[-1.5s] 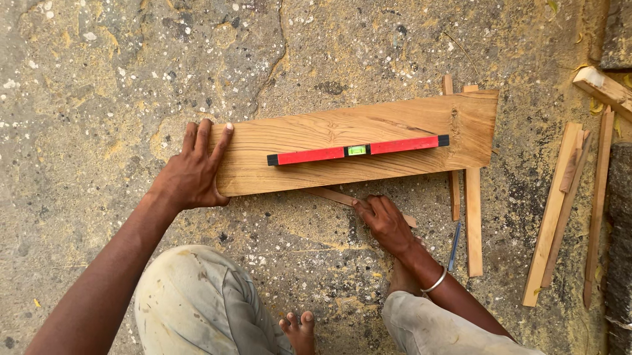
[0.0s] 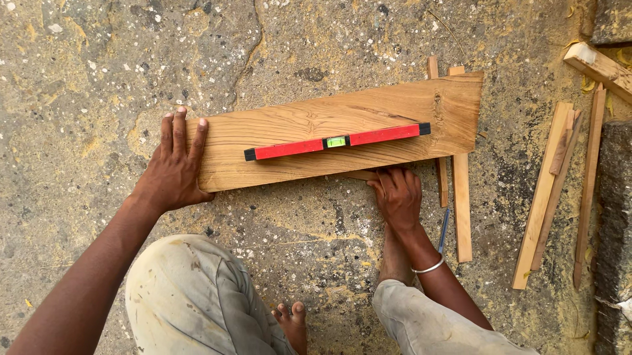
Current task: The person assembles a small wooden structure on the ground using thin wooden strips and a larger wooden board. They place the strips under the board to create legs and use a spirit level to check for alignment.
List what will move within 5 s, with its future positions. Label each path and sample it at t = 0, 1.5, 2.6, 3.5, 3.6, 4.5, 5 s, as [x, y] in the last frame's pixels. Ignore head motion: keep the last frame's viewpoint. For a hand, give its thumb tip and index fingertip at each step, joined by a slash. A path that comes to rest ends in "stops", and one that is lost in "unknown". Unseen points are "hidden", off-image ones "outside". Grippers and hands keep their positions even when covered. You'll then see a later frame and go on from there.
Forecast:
thin wooden strip: [363, 176] [397, 171] hidden hidden hidden hidden [354, 197]
left hand: [216, 199]/[200, 122] [216, 199]/[202, 122] [216, 196]/[203, 119] [229, 191]/[208, 109] [229, 191]/[209, 110] [237, 192]/[222, 115] [235, 194]/[222, 117]
right hand: [368, 183]/[379, 172] [401, 172]/[414, 170] [409, 166]/[409, 164] [397, 185]/[411, 169] [397, 185]/[412, 169] [405, 165]/[408, 159] [391, 211]/[399, 219]

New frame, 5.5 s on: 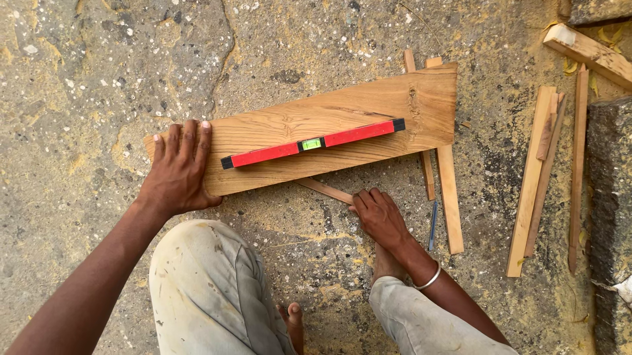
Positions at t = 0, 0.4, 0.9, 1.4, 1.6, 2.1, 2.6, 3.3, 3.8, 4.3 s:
wide wooden board: [311, 133] [310, 129] [309, 130] [308, 131] [308, 132] [310, 132] [310, 130] [311, 129] [331, 152] [331, 152]
thin wooden strip: [338, 194] [363, 193] [375, 202] [372, 201] [372, 200] [373, 200] [372, 198] [372, 198] [393, 254] [481, 324]
left hand: [222, 201]/[203, 127] [222, 198]/[200, 121] [219, 199]/[199, 124] [219, 201]/[198, 126] [219, 201]/[198, 126] [219, 202]/[198, 126] [219, 201]/[199, 125] [218, 192]/[193, 123] [351, 261]/[324, 235] [437, 331]/[394, 296]
right hand: [351, 207]/[356, 200] [408, 213]/[409, 205] [420, 228]/[427, 216] [416, 225]/[422, 213] [416, 226]/[423, 213] [415, 226]/[422, 213] [416, 226]/[422, 213] [420, 226]/[424, 215] [440, 263]/[459, 257] [525, 338]/[546, 347]

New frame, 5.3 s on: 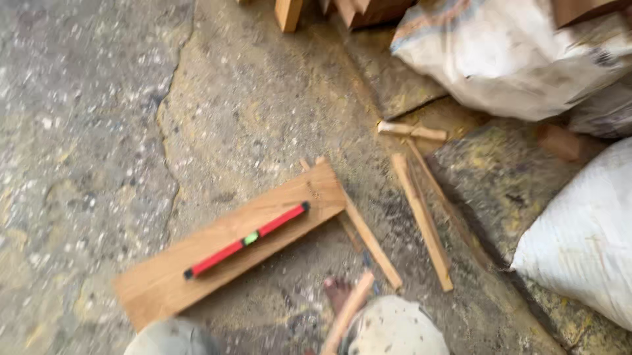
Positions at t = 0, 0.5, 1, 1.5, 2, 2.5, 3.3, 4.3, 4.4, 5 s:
wide wooden board: [239, 245] [239, 245] [235, 213] [219, 218] [218, 223] [222, 220] [218, 217] stops
thin wooden strip: [350, 311] [362, 253] [278, 276] [271, 274] [264, 273] [257, 267] stops
left hand: [325, 314]/[306, 321] [318, 310]/[306, 300] [177, 311]/[140, 253] [178, 310]/[145, 252] [178, 312]/[146, 252] [180, 311]/[146, 250] [181, 309]/[146, 250] [182, 308]/[152, 248] stops
right hand: [448, 322]/[459, 313] [370, 269]/[369, 254] [296, 283]/[288, 264] [298, 282]/[287, 274] [282, 283]/[277, 271] [277, 270]/[266, 261] [282, 272]/[274, 264] [281, 274]/[269, 264] [284, 273]/[265, 263] [289, 273]/[270, 265]

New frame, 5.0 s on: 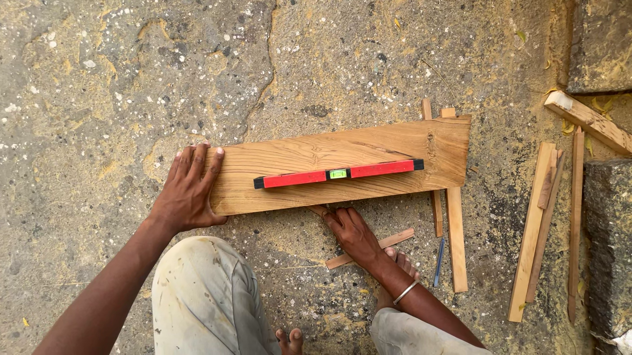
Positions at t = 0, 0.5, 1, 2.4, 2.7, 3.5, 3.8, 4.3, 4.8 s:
wide wooden board: [335, 167] [334, 165] [331, 164] [327, 165] [328, 165] [320, 169] [317, 170] [313, 166] [318, 172]
thin wooden strip: [320, 210] [320, 208] [336, 223] stops
short thin wooden strip piece: [371, 248] [371, 248] [371, 248] [363, 260] [388, 256] [359, 94] [349, 110] [336, 124] [342, 123]
left hand: [230, 222]/[220, 151] [230, 222]/[217, 150] [233, 225]/[215, 148] [247, 135]/[237, 152] [251, 136]/[241, 153] [255, 143]/[243, 160] [251, 142]/[241, 158] [247, 141]/[238, 156] [252, 144]/[242, 159]
right hand: [341, 226]/[325, 210] [328, 218]/[325, 205] [343, 233]/[347, 217] [378, 261]/[370, 246] [411, 253]/[403, 240] [356, 96]/[356, 102] [354, 107]/[350, 112] [347, 118]/[344, 114] [353, 121]/[352, 119]

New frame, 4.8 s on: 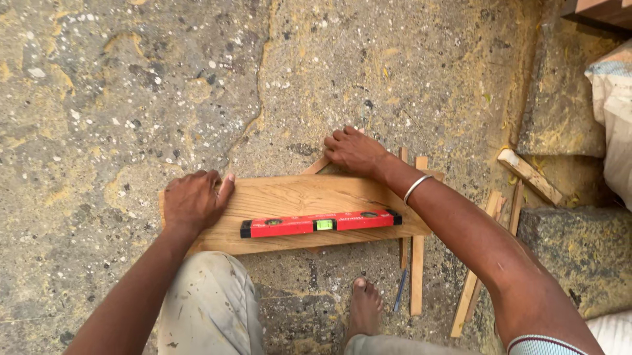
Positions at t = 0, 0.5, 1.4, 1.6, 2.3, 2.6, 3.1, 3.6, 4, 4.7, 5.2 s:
wide wooden board: [302, 212] [310, 224] [321, 219] [322, 225] [291, 226] [279, 230] [278, 223] [286, 220] stops
short thin wooden strip piece: [328, 159] [349, 168] [349, 168] [349, 168] [300, 169] [289, 170] [289, 166] [286, 161] [283, 162] stops
left hand: [232, 177]/[216, 188] [240, 181]/[219, 199] [282, 173]/[258, 187] [276, 173]/[255, 193] [252, 170]/[244, 174] [221, 172]/[218, 169] [204, 277]/[196, 207] [207, 270]/[203, 203] [198, 268]/[201, 202] [199, 274]/[202, 203] [210, 277]/[198, 204]
right hand: [337, 155]/[335, 150] [391, 160]/[391, 144] [474, 200]/[487, 188] [411, 168]/[419, 152] [308, 163]/[313, 156] [300, 160]/[308, 153] [299, 154]/[308, 149] [291, 149]/[300, 145] [291, 149]/[291, 144] [288, 154]/[287, 147] [286, 156]/[287, 151]

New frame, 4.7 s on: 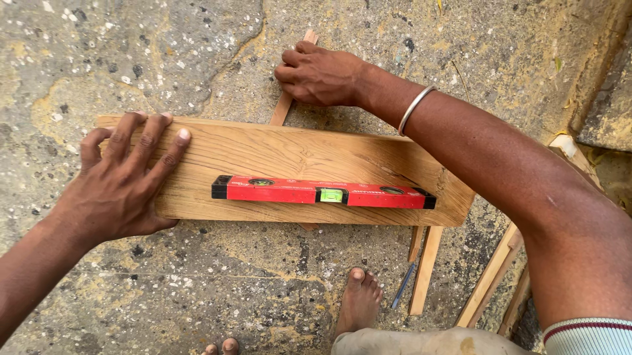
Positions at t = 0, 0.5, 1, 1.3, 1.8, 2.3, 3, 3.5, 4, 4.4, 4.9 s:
wide wooden board: [294, 173] [293, 176] [296, 175] [294, 174] [301, 182] [308, 167] [308, 168] [313, 175] stops
short thin wooden strip piece: [290, 89] [287, 94] [286, 91] [300, 78] stops
left hand: [174, 228]/[180, 138] [187, 235]/[174, 136] [188, 235]/[171, 142] [187, 233]/[172, 142] [177, 138]/[163, 114] [171, 118]/[155, 115] [167, 126]/[151, 123] [169, 123]/[153, 119] [167, 122]/[150, 118] stops
right hand: [300, 88]/[300, 78] [297, 89]/[299, 83] [299, 97]/[298, 72] [310, 85]/[309, 63] [460, 134]/[466, 146] [457, 121]/[455, 140] [482, 127]/[480, 130] [485, 140]/[499, 130] [431, 209]/[437, 175] [431, 202]/[432, 180] [430, 202]/[432, 181]

